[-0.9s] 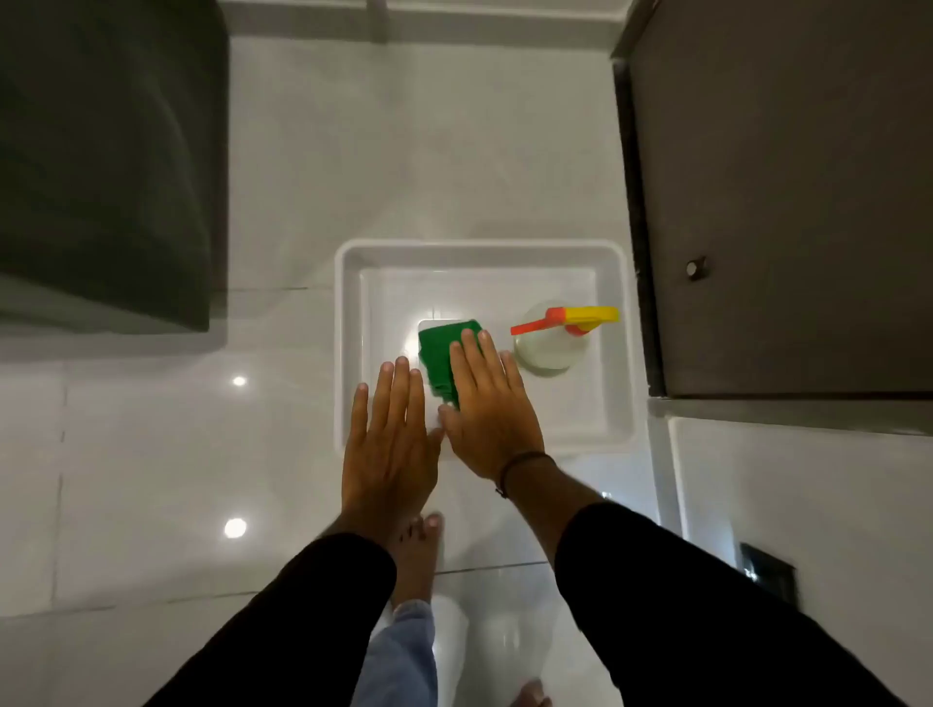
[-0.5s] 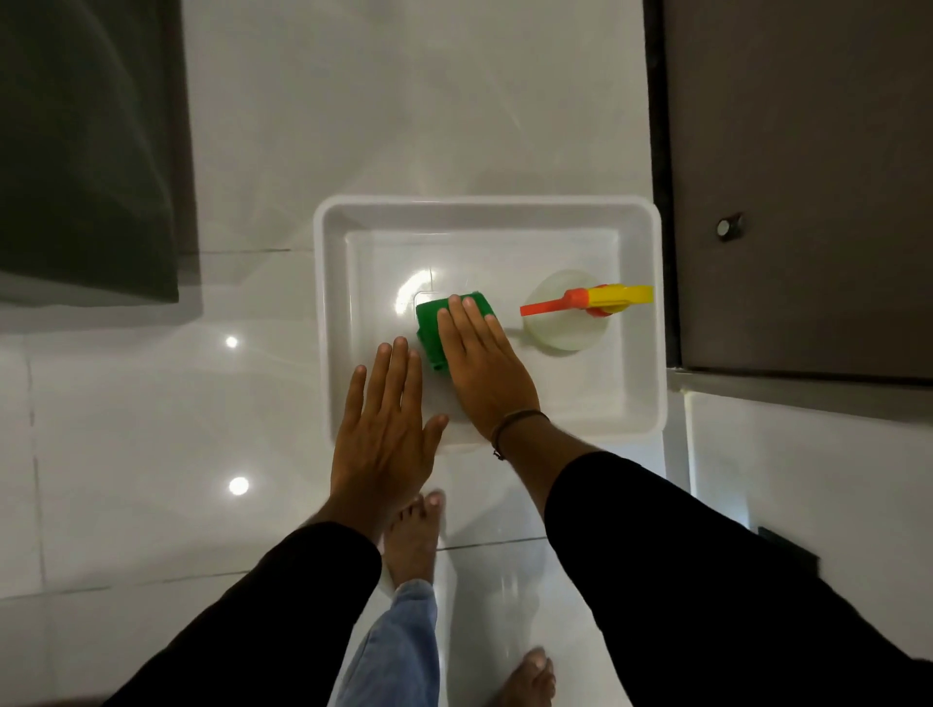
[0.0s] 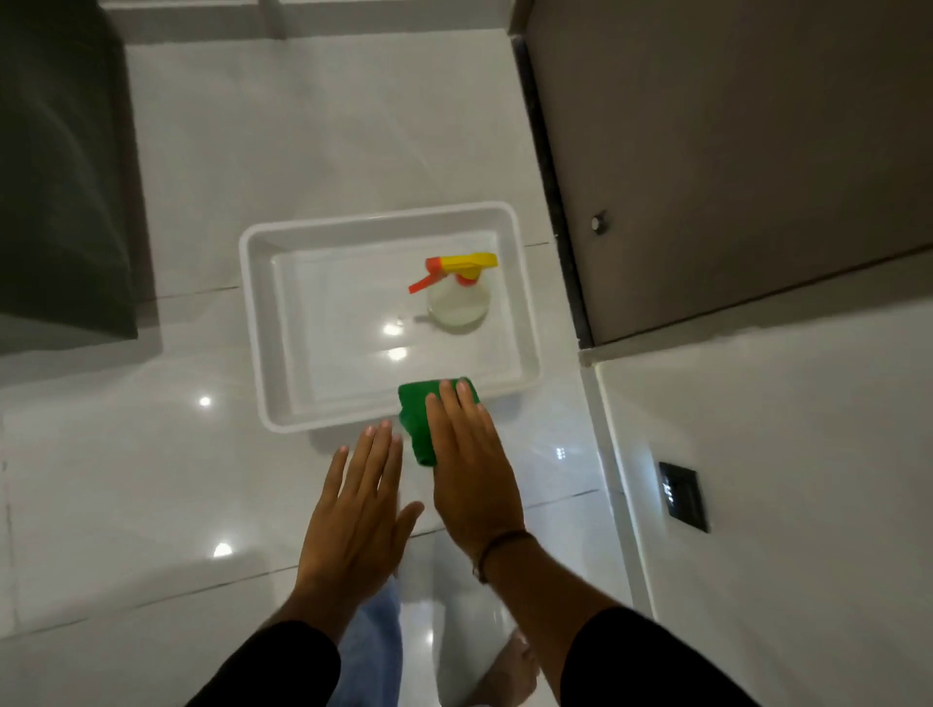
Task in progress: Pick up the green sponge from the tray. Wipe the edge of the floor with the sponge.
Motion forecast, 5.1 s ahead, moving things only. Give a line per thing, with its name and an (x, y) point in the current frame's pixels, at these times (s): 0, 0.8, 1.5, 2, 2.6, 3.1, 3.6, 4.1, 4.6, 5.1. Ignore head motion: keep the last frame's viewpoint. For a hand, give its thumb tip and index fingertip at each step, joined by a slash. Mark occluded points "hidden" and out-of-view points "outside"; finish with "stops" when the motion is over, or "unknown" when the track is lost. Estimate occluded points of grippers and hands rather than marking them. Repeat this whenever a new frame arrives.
green sponge: (436, 418) (558, 477) (573, 449) (579, 449) (600, 537) (612, 595) (583, 460) (598, 525) (593, 498) (591, 491)
left hand: (422, 495)/(390, 449) (536, 486)/(519, 448) (528, 472)/(516, 435) (525, 474)/(515, 436) stops
right hand: (443, 459)/(446, 404) (567, 490)/(564, 461) (553, 449)/(563, 425) (568, 451)/(574, 425) (583, 538)/(596, 514) (594, 593)/(609, 571) (567, 455)/(576, 430) (581, 525)/(593, 501) (571, 492)/(582, 467) (579, 496)/(587, 468)

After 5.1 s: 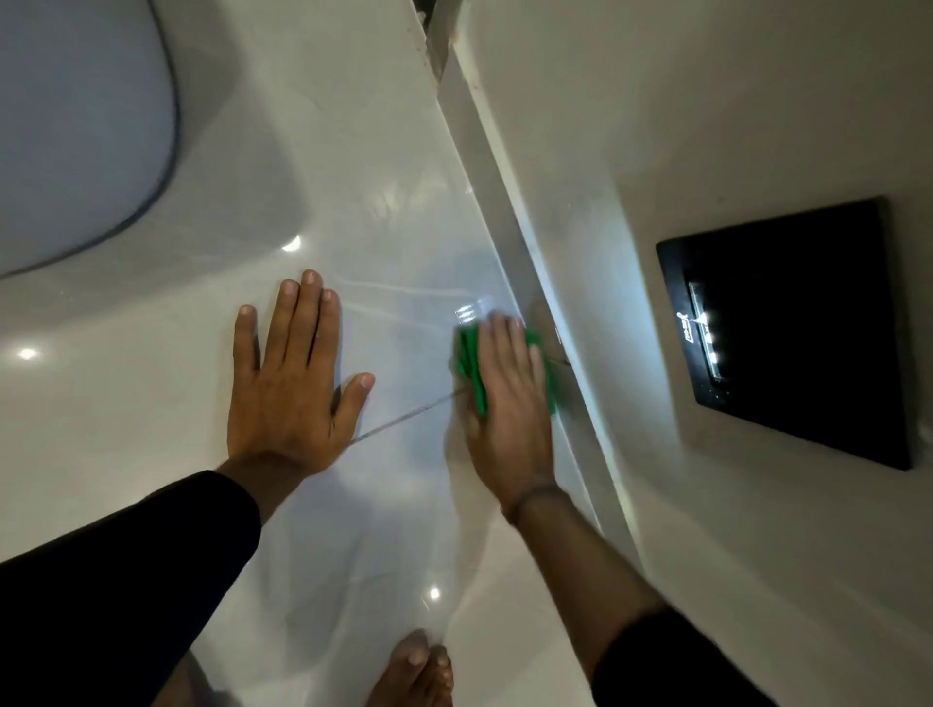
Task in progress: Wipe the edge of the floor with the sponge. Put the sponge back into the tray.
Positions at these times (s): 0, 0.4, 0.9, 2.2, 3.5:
green sponge: (504, 370) (512, 395) (493, 338) (568, 531) hidden
right hand: (481, 385)/(490, 325) (480, 404)/(497, 349) (480, 374)/(491, 314) (553, 556)/(570, 498) unknown

